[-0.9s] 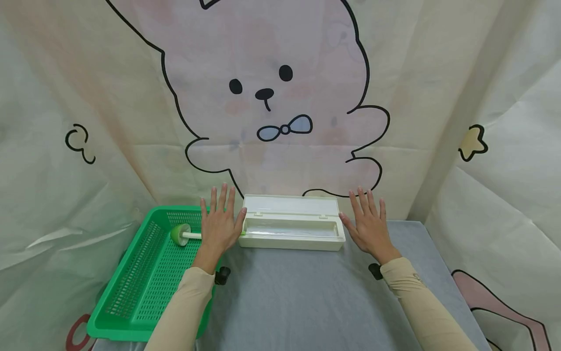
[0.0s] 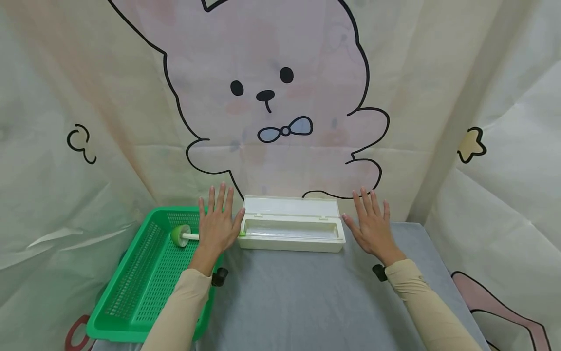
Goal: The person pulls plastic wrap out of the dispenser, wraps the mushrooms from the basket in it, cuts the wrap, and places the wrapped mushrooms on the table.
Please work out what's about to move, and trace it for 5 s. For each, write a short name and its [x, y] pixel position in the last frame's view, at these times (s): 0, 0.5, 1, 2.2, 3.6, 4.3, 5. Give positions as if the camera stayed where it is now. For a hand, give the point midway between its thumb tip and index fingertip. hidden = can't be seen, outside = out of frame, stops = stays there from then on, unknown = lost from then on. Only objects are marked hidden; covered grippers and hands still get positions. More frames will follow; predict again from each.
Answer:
clear plastic wrap: [291, 233] [291, 233] [291, 233] [292, 235] [294, 218] [296, 215] [296, 211]
left hand: [240, 198] [243, 198] [255, 222] [261, 235] [260, 209] [259, 203] [258, 199]
right hand: [354, 204] [356, 208] [346, 231] [330, 238] [340, 214] [341, 209] [344, 203]

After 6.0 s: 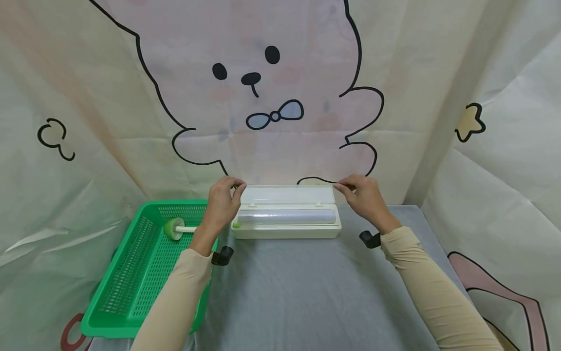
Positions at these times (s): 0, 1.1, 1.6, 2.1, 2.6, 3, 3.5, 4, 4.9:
clear plastic wrap: [288, 199] [289, 198] [289, 199] [289, 199] [290, 204] [290, 214] [290, 250] [289, 264] [289, 271]
left hand: [248, 187] [247, 184] [246, 184] [246, 185] [245, 192] [247, 209] [250, 260] [256, 292] [257, 275]
right hand: [340, 187] [343, 184] [343, 184] [344, 185] [346, 195] [349, 215] [341, 269] [331, 290] [330, 277]

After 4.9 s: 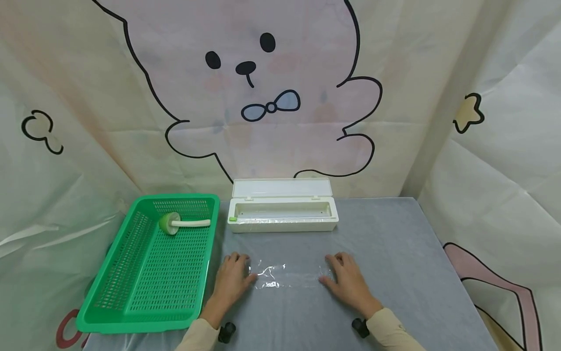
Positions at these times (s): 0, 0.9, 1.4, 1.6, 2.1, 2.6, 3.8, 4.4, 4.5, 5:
green-capped mushroom with white stem: [179, 223] [179, 223] [179, 223] [179, 223] [179, 223] [179, 223] [179, 222] [174, 211] [174, 209] [202, 208]
left hand: [255, 270] [261, 259] [260, 258] [259, 250] [227, 220] [176, 209] [163, 221] [154, 213] [155, 211] [184, 207]
right hand: [327, 270] [323, 259] stops

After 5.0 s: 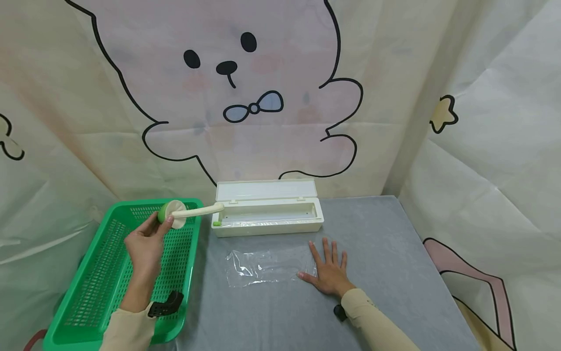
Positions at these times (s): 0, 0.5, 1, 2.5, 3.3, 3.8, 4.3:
green-capped mushroom with white stem: [183, 214] [234, 226] [263, 241] [270, 253] [269, 255] [270, 243] [270, 241]
clear plastic wrap: [270, 264] [270, 264] [270, 264] [270, 264] [274, 261] [275, 250] [276, 242]
left hand: [164, 213] [219, 224] [251, 238] [258, 252] [237, 278] [236, 261] [239, 242]

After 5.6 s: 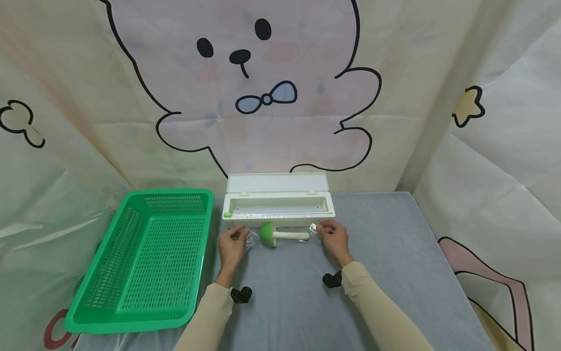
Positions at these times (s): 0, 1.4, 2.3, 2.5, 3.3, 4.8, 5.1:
green-capped mushroom with white stem: [279, 235] [279, 232] [279, 217] [279, 213] [279, 204] [287, 236] [286, 246]
clear plastic wrap: [284, 234] [285, 231] [285, 218] [286, 214] [286, 206] [291, 235] [290, 242]
left hand: [249, 230] [255, 231] [252, 214] [252, 210] [250, 201] [257, 234] [259, 245]
right hand: [323, 227] [322, 230] [325, 213] [326, 208] [329, 200] [332, 231] [326, 247]

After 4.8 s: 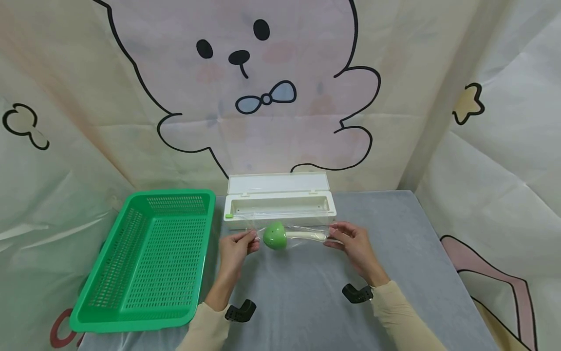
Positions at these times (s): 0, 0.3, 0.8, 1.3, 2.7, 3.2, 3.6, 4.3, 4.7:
left hand: [258, 233] [260, 244] [262, 244] [269, 241] [266, 243] [257, 236] [247, 217] stops
right hand: [333, 230] [327, 246] [323, 244] [317, 240] [313, 244] [319, 235] [324, 212] stops

